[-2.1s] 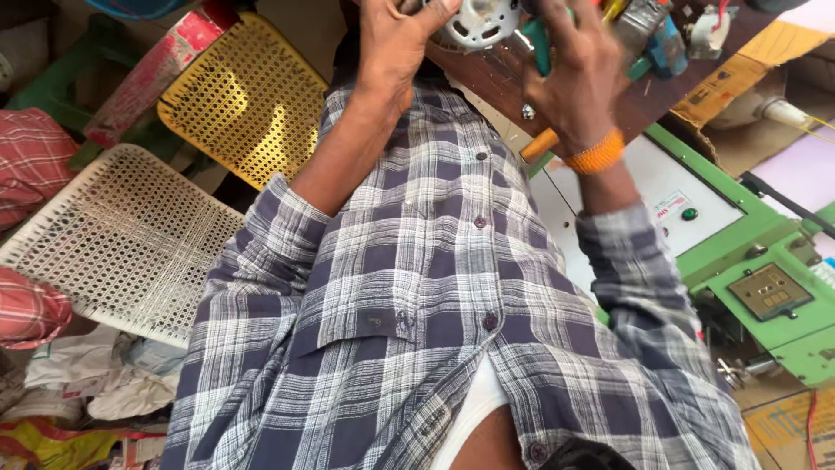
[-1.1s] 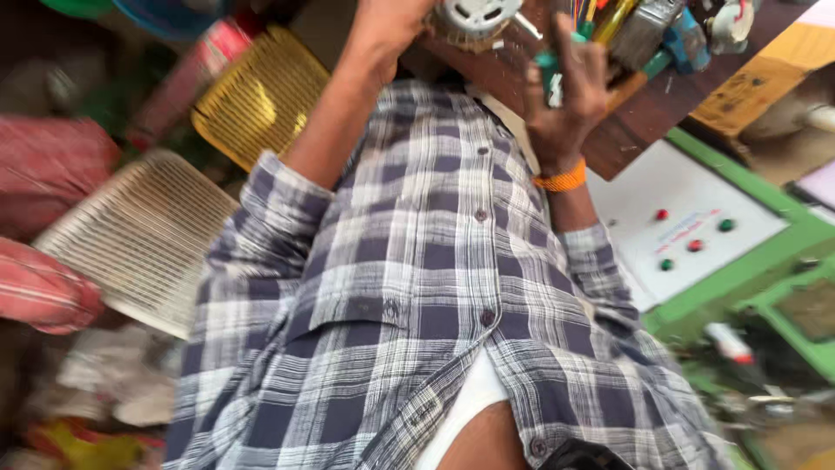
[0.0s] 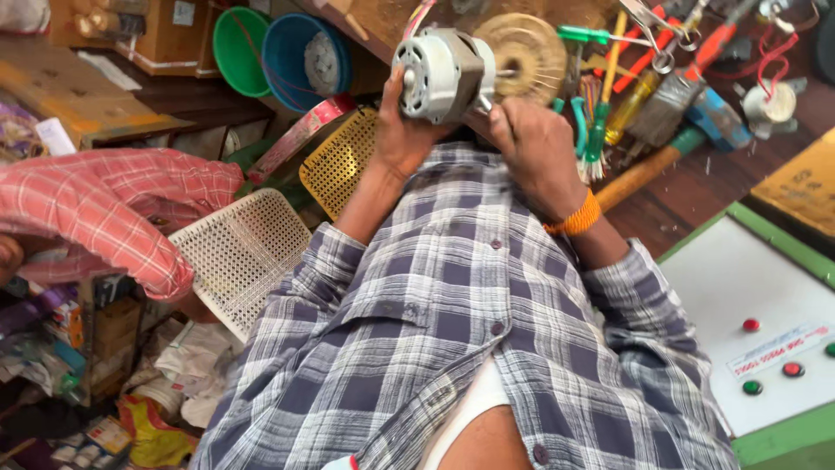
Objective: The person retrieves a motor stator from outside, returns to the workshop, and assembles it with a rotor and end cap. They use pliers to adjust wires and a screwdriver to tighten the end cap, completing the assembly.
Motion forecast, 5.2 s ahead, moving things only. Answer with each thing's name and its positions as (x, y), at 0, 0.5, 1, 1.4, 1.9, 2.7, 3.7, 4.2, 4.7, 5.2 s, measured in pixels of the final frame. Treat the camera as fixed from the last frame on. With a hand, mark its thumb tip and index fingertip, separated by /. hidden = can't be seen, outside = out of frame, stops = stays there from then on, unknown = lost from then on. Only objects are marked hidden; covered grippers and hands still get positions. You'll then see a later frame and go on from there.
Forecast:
silver electric fan motor: (444, 76) (466, 104) (484, 122) (472, 125) (491, 126) (495, 134) (479, 139) (494, 143) (560, 155) (641, 108)
left hand: (394, 70)/(440, 53) (394, 72)/(461, 52) (405, 79)/(484, 65) (401, 102)/(508, 70) (409, 89)/(502, 67) (409, 105)/(501, 80) (405, 126)/(513, 85) (421, 141)/(512, 47) (482, 199)/(588, 113) (548, 147)/(651, 90)
right hand: (493, 111)/(507, 122) (584, 111)/(592, 88) (582, 144)/(604, 140) (584, 143)/(608, 114) (604, 154)/(613, 133) (602, 141)/(626, 126) (595, 138)/(618, 133) (651, 136)/(583, 102) (631, 198)/(603, 97) (642, 153)/(710, 78)

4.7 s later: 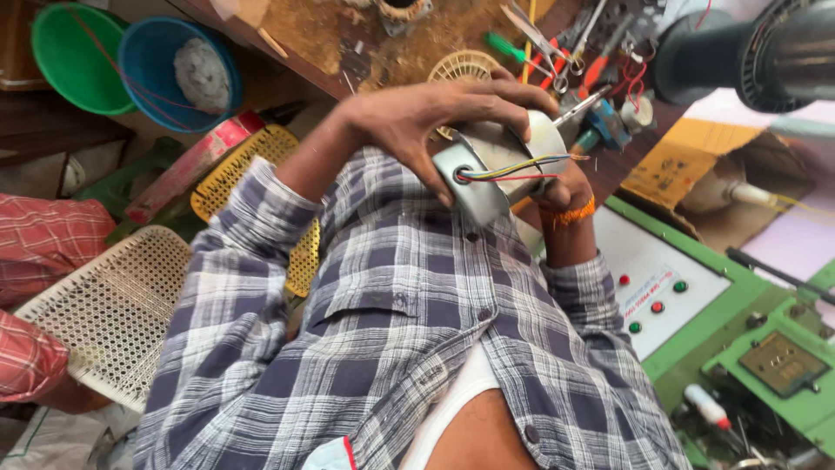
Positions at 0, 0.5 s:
silver electric fan motor: (498, 163) (545, 122)
left hand: (440, 208)/(529, 129) (476, 157)/(556, 108)
right hand: (555, 192)/(516, 113) (553, 157)/(581, 97)

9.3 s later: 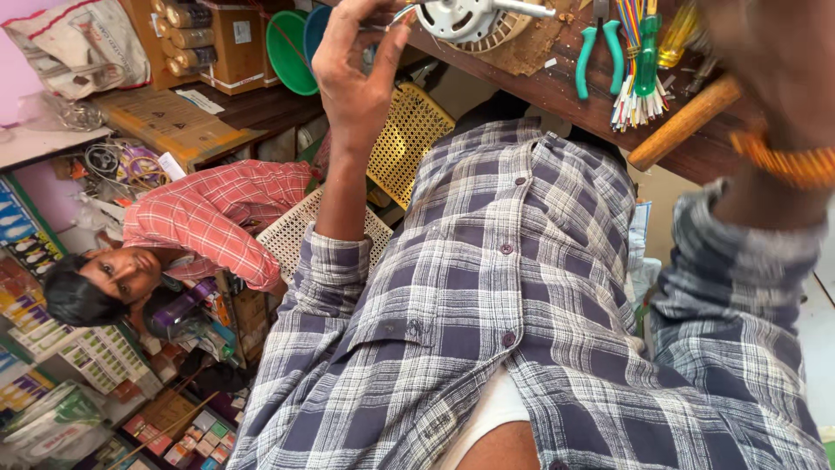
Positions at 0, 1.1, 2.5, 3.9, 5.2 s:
silver electric fan motor: (459, 16) (464, 14) (471, 8) (477, 10) (472, 16)
metal scissors: hidden (527, 75) (492, 67) (497, 69) (488, 71)
left hand: (402, 31)/outside (419, 6)/outside (434, 9)/(424, 2) (444, 16)/(434, 2) (432, 7)/outside
right hand: (659, 40)/(670, 26) (527, 48)/(508, 49) (484, 53)/(478, 32) (490, 53)/(483, 40) (487, 52)/(482, 39)

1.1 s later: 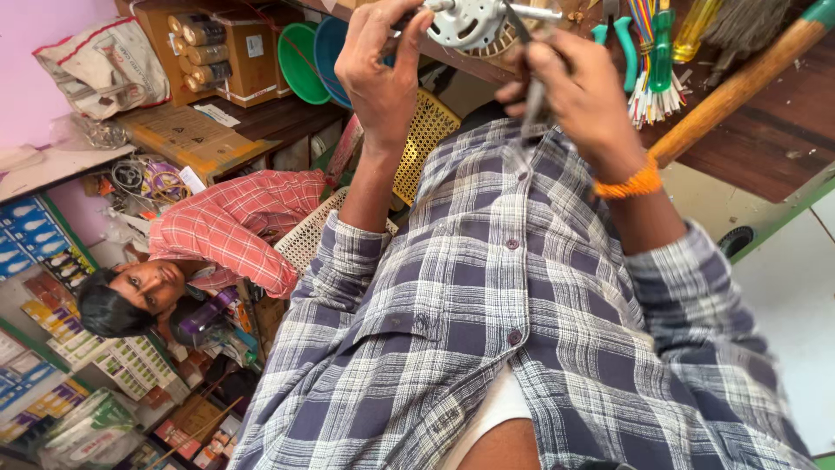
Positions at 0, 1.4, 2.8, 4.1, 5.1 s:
metal scissors: (532, 76) (497, 70) (502, 71) (493, 74) (492, 70)
left hand: (423, 16)/(413, 1) (438, 18)/(428, 12) (447, 24)/(437, 12) (436, 16)/(425, 7) (447, 12)/(421, 9)
right hand: (531, 49)/(513, 51) (488, 57)/(482, 37) (494, 57)/(488, 44) (492, 56)/(486, 43) (486, 54)/(479, 47)

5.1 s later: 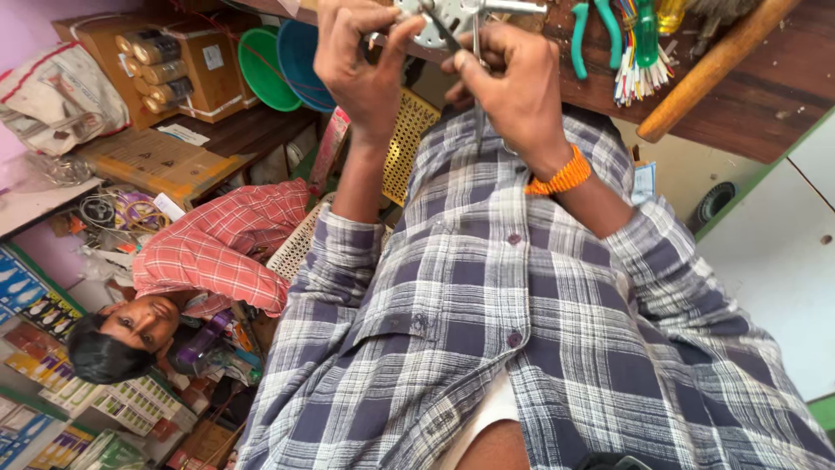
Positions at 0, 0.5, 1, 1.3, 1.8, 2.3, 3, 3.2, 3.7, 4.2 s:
silver electric fan motor: (441, 16) (438, 15) (440, 17) (437, 21) (435, 19) outside outside outside outside outside
metal scissors: (471, 68) (463, 76) (465, 74) (466, 68) (465, 66) (459, 59) (456, 57) stops
left hand: (417, 15)/(390, 17) (411, 21)/(388, 17) (416, 30)/(404, 11) (419, 32)/(398, 11) (396, 34)/(390, 8) (399, 16)/(395, 1) (396, 15)/outside (384, 28)/outside (388, 27)/outside (391, 17)/(387, 2)
right hand: (463, 53)/(454, 46) (456, 60)/(449, 52) (456, 61)/(449, 55) (455, 57)/(450, 48) (453, 63)/(445, 52) (447, 55)/(441, 46) (447, 56)/(440, 45) (446, 54)/(441, 45) (443, 54)/(438, 45) (439, 56)/(435, 45)

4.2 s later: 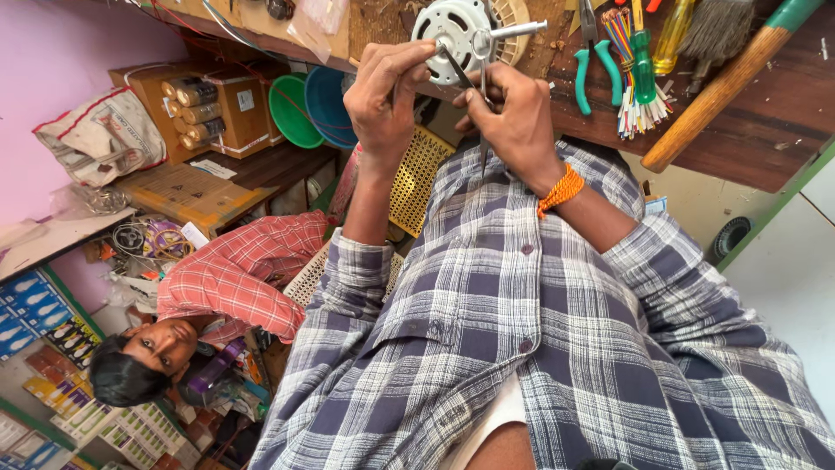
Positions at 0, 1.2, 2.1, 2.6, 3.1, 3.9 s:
silver electric fan motor: (451, 40) (447, 50) (440, 53) (439, 49) (439, 50) (430, 32)
metal scissors: (478, 94) (471, 99) (467, 103) (462, 101) (463, 102) (451, 92)
left hand: (429, 61)/(427, 49) (427, 67)/(417, 58) (417, 71)/(410, 55) (419, 61)/(411, 49) (409, 63)/(410, 50) (404, 60)/(379, 38)
right hand: (468, 94)/(464, 85) (461, 99)/(456, 92) (458, 97)/(454, 91) (454, 96)/(452, 88) (455, 95)/(452, 86) (448, 86)/(442, 77)

